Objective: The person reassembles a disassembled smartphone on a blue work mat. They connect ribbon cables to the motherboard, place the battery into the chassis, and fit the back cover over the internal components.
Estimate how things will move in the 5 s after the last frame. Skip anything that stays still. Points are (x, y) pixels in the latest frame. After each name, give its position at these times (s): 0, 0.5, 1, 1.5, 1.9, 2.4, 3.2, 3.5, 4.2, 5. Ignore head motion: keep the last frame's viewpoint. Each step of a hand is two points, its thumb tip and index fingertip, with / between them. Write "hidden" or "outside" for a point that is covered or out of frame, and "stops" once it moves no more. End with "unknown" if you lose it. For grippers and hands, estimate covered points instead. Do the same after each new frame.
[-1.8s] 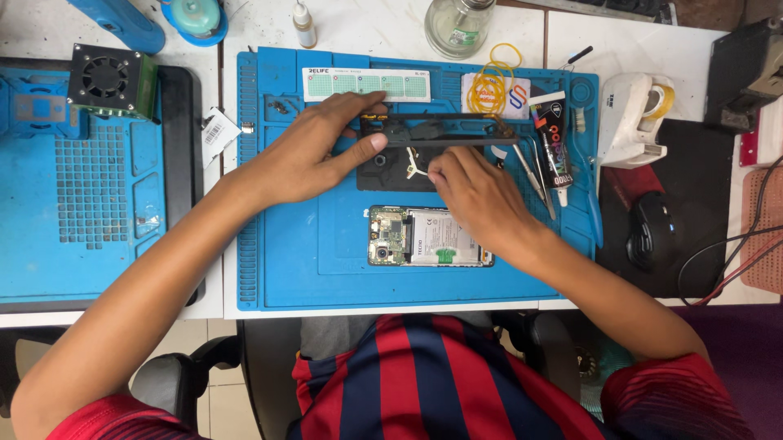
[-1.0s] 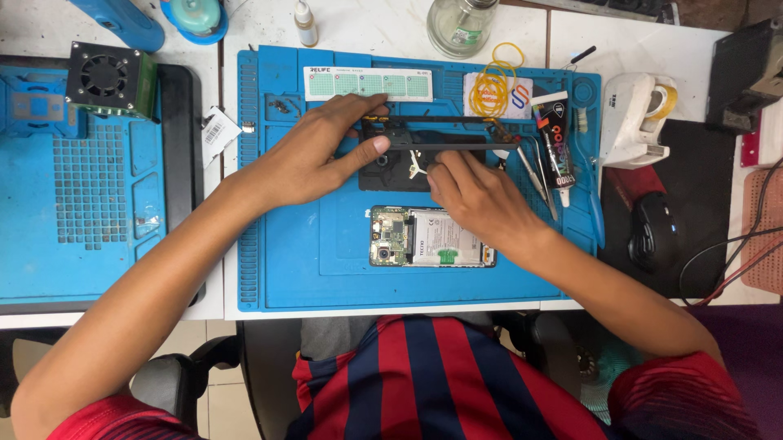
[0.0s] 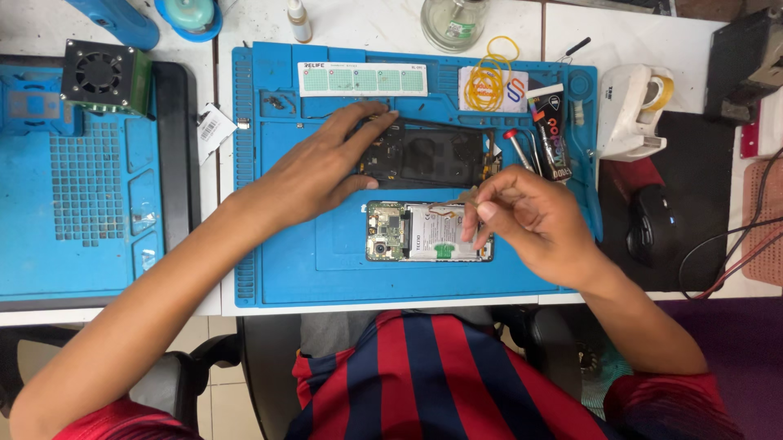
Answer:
white Y-shaped flex cable: (450, 205) (444, 214) (429, 218) (431, 219) (429, 236) (475, 189) (484, 184) (481, 190) (409, 236) (411, 237)
left hand: (371, 189)/(392, 115) (398, 223)/(407, 156) (402, 235)/(403, 216) (418, 235)/(415, 220) (409, 246)/(413, 232) (377, 196)/(369, 145) (368, 191)/(381, 97) (372, 193)/(381, 97) (379, 195)/(385, 114) (366, 246)/(368, 230)
right hand: (485, 210)/(478, 206) (475, 215)/(468, 217) (468, 223)/(457, 234) (445, 220)/(443, 210) (446, 243)/(442, 230) (487, 193)/(487, 183) (494, 189)/(495, 165) (491, 195)/(495, 170) (420, 236)/(414, 220) (432, 236)/(418, 218)

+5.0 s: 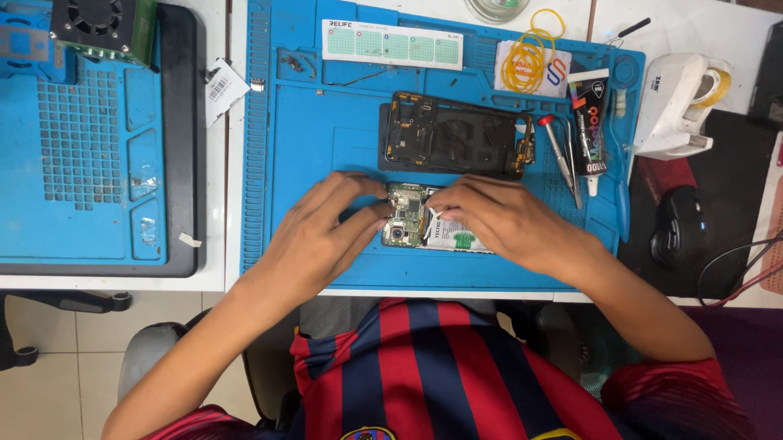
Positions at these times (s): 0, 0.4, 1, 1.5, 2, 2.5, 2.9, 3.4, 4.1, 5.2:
white Y-shaped flex cable: (428, 220) (417, 208) (416, 210) (416, 210) (418, 209) (420, 208) (422, 209) (422, 209) (415, 207) (416, 206)
left hand: (380, 227)/(384, 211) (386, 234)/(398, 215) (389, 241)/(408, 220) (389, 238)/(413, 216) (390, 236)/(406, 212) (395, 243)/(409, 220) (395, 243)/(411, 221) (395, 237)/(401, 222) (387, 232)/(411, 215) (373, 203)/(382, 185)
right hand: (451, 221)/(437, 200) (448, 214)/(428, 200) (441, 210)/(422, 197) (436, 210)/(422, 198) (434, 211)/(422, 199) (436, 210)/(422, 197) (435, 210)/(423, 198) (437, 210)/(425, 198) (433, 206)/(422, 195) (458, 190)/(438, 170)

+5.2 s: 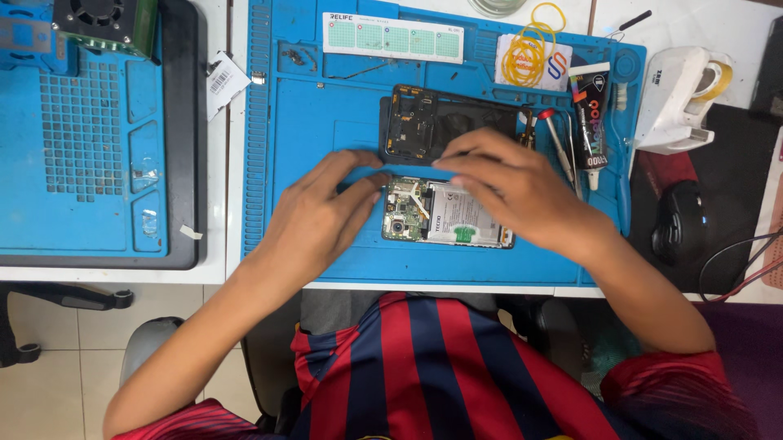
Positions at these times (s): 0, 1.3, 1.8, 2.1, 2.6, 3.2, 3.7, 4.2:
left hand: (374, 199)/(384, 180) (401, 226)/(398, 194) (418, 265)/(422, 237) (418, 265)/(420, 237) (419, 264)/(418, 242) stops
right hand: (459, 186)/(439, 166) (430, 224)/(439, 220) (423, 217)/(431, 206) (452, 199)/(442, 183) (464, 220)/(431, 202) (454, 210)/(432, 199) (459, 212)/(435, 195) (462, 210)/(435, 193)

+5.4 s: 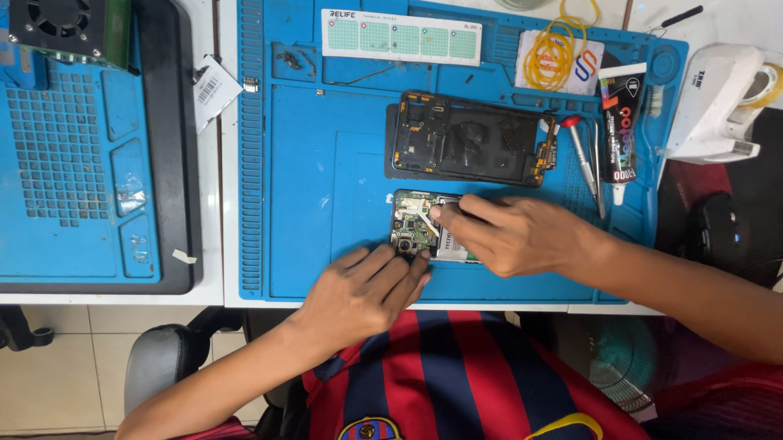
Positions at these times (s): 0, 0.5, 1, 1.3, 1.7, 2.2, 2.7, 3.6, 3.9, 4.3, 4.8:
left hand: (421, 276)/(423, 254) (422, 275)/(419, 254) (409, 270)/(412, 254) (407, 264)/(410, 248) (416, 271)/(418, 252) (412, 271)/(402, 255) (403, 261)/(411, 240) (419, 274)/(409, 273) (406, 266)/(406, 253) (416, 274)/(418, 254) (416, 276)/(420, 250)
right hand: (470, 229)/(451, 211) (470, 226)/(436, 206) (447, 263)/(434, 245) (451, 267)/(432, 248) (454, 266)/(430, 246) (455, 275)/(432, 249) (447, 273)/(437, 250) (449, 273)/(439, 249) (446, 274)/(437, 245) (444, 276)/(442, 245) (446, 281)/(442, 250)

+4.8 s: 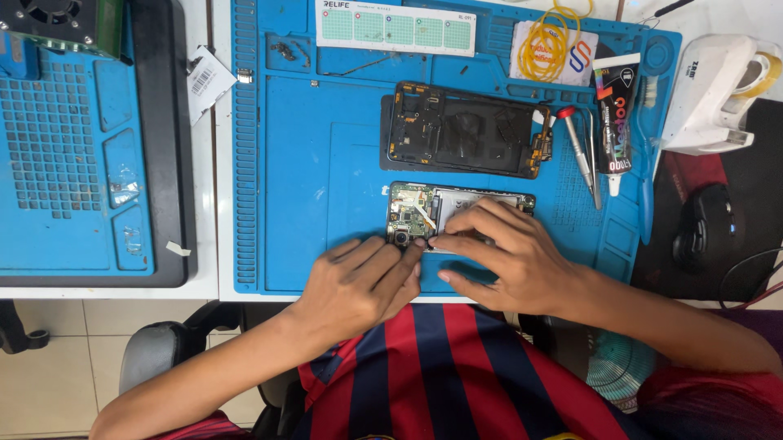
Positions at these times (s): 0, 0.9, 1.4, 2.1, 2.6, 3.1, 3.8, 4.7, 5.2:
black phone midframe: (467, 128) (467, 128) (467, 128) (467, 128) (467, 128) (467, 128) (468, 126) (473, 150) (475, 181)
left hand: (413, 269)/(417, 243) (414, 268)/(414, 251) (414, 268)/(416, 249) (419, 278)/(408, 247) (425, 271)/(414, 244) (424, 274)/(402, 272) (416, 256)/(411, 238) (398, 210)/(396, 193) (401, 198)/(388, 194)
right hand: (444, 274)/(440, 243) (439, 268)/(441, 243) (441, 272)/(436, 245) (444, 265)/(442, 240) (444, 269)/(438, 237) (478, 219)/(478, 200) (519, 141)/(523, 92) (555, 134)/(540, 115) (552, 214)/(560, 194)

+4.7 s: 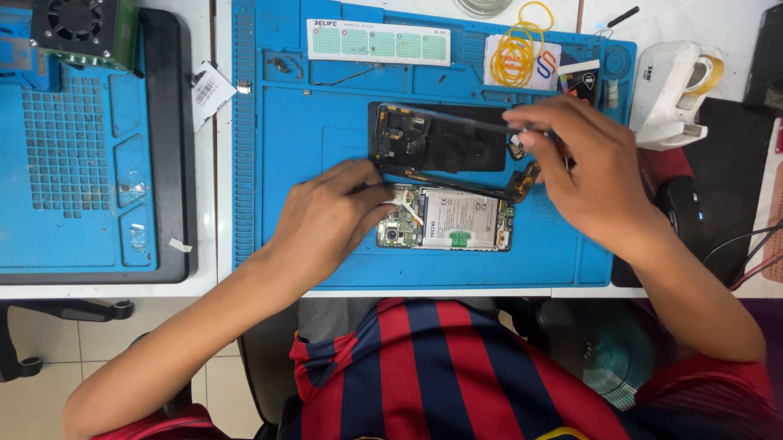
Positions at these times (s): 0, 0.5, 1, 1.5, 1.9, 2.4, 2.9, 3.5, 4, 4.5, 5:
white Y-shaped flex cable: (410, 211) (410, 211) (410, 211) (410, 211) (410, 211) (414, 205) (423, 204) (421, 205) (418, 202) (428, 201) (433, 201)
black phone midframe: (455, 152) (457, 178) (432, 187) (421, 189) (416, 192) (406, 191) (410, 203) (414, 205) (424, 192) (432, 195) (437, 203)
left hand: (389, 211)/(386, 196) (391, 201)/(379, 198) (382, 216)/(384, 205) (394, 209)/(401, 207) (382, 198)/(394, 212) (381, 229)/(348, 122) (384, 249)/(335, 158) (392, 249)/(328, 184) (407, 236)/(342, 168) (411, 238)/(352, 167) (413, 248)/(357, 174)
right hand: (527, 136)/(513, 120) (530, 208)/(535, 188) (488, 238)/(494, 227) (466, 250)/(465, 235) (434, 226)/(443, 213) (420, 216)/(429, 209) (428, 218)/(439, 213) (429, 218)/(445, 215) (425, 219)/(439, 214) (436, 208)/(445, 200) (443, 202)/(435, 178)

